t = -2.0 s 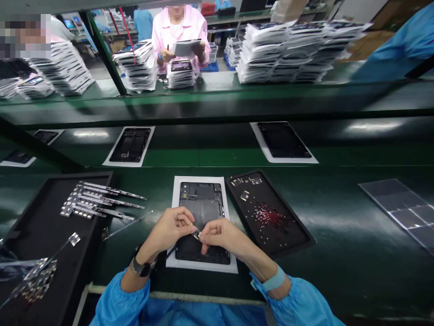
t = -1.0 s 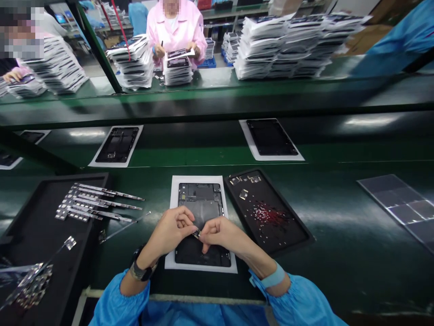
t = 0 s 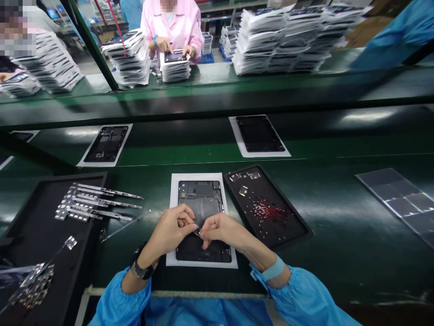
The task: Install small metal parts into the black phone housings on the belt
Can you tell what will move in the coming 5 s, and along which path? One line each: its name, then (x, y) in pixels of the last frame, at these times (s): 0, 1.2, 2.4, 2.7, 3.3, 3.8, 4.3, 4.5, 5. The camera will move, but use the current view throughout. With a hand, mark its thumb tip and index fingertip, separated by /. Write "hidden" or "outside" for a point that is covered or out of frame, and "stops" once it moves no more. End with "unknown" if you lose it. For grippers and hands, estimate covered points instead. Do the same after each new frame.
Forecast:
flex cable with metal connector: (197, 232) (198, 220) (159, 213) (166, 223) (167, 220) (210, 239) (207, 240) stops
left hand: (199, 226)/(193, 220) (198, 224)/(200, 212) (161, 208)/(158, 199) (166, 216)/(166, 214) (170, 219)/(165, 207) (208, 240)/(201, 236) stops
right hand: (197, 236)/(201, 238) (200, 221)/(202, 230) (226, 247)/(225, 249) (215, 250)/(215, 254) (217, 235)/(216, 237) (216, 243)/(213, 244) (212, 243)/(211, 250) stops

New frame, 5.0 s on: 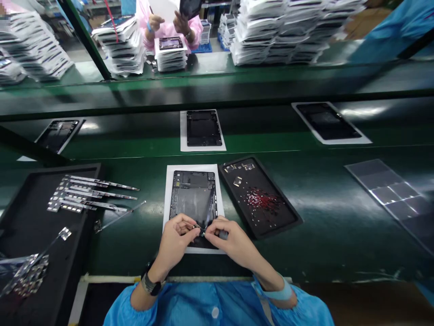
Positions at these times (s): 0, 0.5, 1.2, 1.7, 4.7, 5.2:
flex cable with metal connector: (202, 230) (202, 226) (201, 227) (202, 226) (124, 153) (124, 153)
flex cable with metal connector: (65, 234) (65, 234) (65, 234) (65, 234) (65, 234) (76, 235)
left hand: (201, 229)/(195, 226) (200, 225)/(196, 222) (200, 231)/(200, 220) (199, 232)/(199, 221) (37, 260)/(41, 251) unknown

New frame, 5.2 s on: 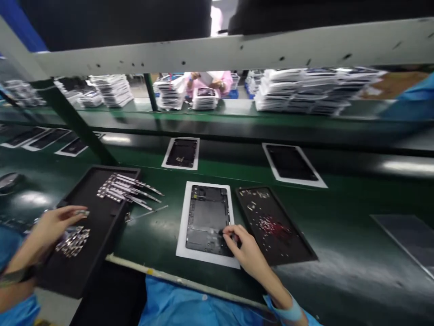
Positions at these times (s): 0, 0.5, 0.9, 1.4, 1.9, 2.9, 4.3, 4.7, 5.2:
black housing on white sheet: (291, 163) (291, 163) (291, 163) (291, 163) (291, 163) (291, 163) (291, 163) (291, 163) (241, 151)
flex cable with metal connector: (119, 214) (143, 214) (212, 232) (216, 235) (215, 236) (217, 236) (216, 234) (214, 240) (213, 235)
right hand: (226, 233)/(223, 237) (226, 236)/(223, 240) (221, 239)/(221, 242) (219, 240)/(219, 244) (219, 239)/(218, 242) (220, 236)/(217, 238) (221, 230)/(221, 241) (220, 232)/(218, 239) (256, 162)/(258, 161)

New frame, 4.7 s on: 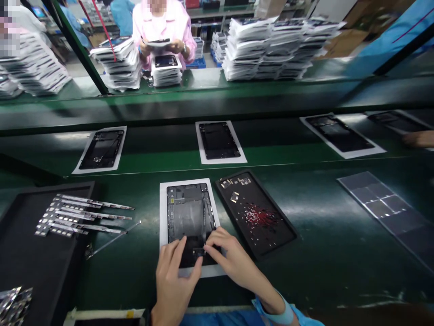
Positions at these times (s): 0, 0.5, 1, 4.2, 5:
black housing on white sheet: (191, 225) (194, 226) (184, 209) (139, 149) (139, 149)
black housing on white sheet: (219, 141) (213, 140) (207, 140) (192, 222) (192, 222)
flex cable with metal connector: (199, 252) (199, 244) (190, 221) (142, 157) (142, 157)
flex cable with metal connector: hidden hidden hidden (163, 239) (207, 235)
left hand: (191, 249)/(187, 233) (177, 187)/(178, 186) (175, 171)/(175, 175) (156, 244)/(160, 236) (200, 236)/(210, 236)
right hand: (204, 243)/(203, 252) (232, 146)/(234, 144) (221, 135)/(225, 136) (210, 235)/(209, 239) (212, 238)/(211, 242)

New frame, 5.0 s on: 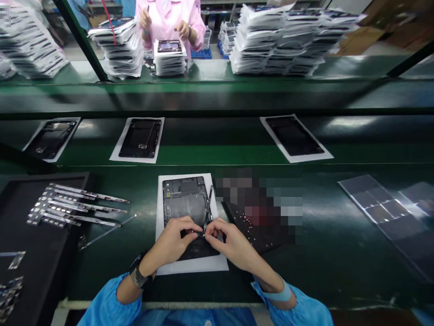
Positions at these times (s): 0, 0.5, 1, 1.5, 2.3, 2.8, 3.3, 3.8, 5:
black housing on white sheet: (188, 218) (188, 218) (188, 218) (188, 218) (188, 218) (188, 218) (189, 220) (189, 142) (159, 142)
black housing on white sheet: (294, 136) (294, 136) (294, 136) (294, 136) (294, 136) (294, 136) (294, 136) (262, 128) (186, 232)
flex cable with metal connector: (203, 233) (204, 232) (202, 230) (203, 229) (202, 229) (202, 231) (193, 233) (194, 147) (159, 151)
flex cable with metal connector: (16, 260) (16, 260) (16, 260) (16, 260) (16, 260) (16, 260) (16, 260) hidden outside
left hand: (196, 233)/(206, 234) (196, 233)/(207, 233) (193, 227)/(195, 217) (197, 230)/(197, 220) (197, 230)/(199, 219) (199, 236)/(196, 221) (176, 175)/(177, 177) (182, 108)/(187, 112) outside
right hand: (208, 236)/(207, 239) (207, 234)/(206, 238) (205, 226)/(208, 238) (204, 225)/(204, 238) (204, 225)/(203, 237) (203, 227)/(205, 241) (257, 167)/(251, 166) (282, 138)/(289, 138) unknown

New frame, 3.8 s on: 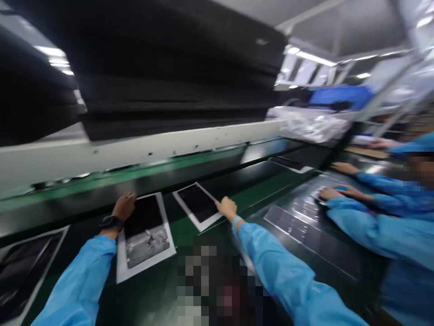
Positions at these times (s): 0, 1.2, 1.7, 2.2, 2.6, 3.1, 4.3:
black housing on white sheet: (145, 231) (101, 269) stops
black housing on white sheet: (199, 203) outside outside outside outside stops
flex cable with metal connector: (149, 240) (102, 284) stops

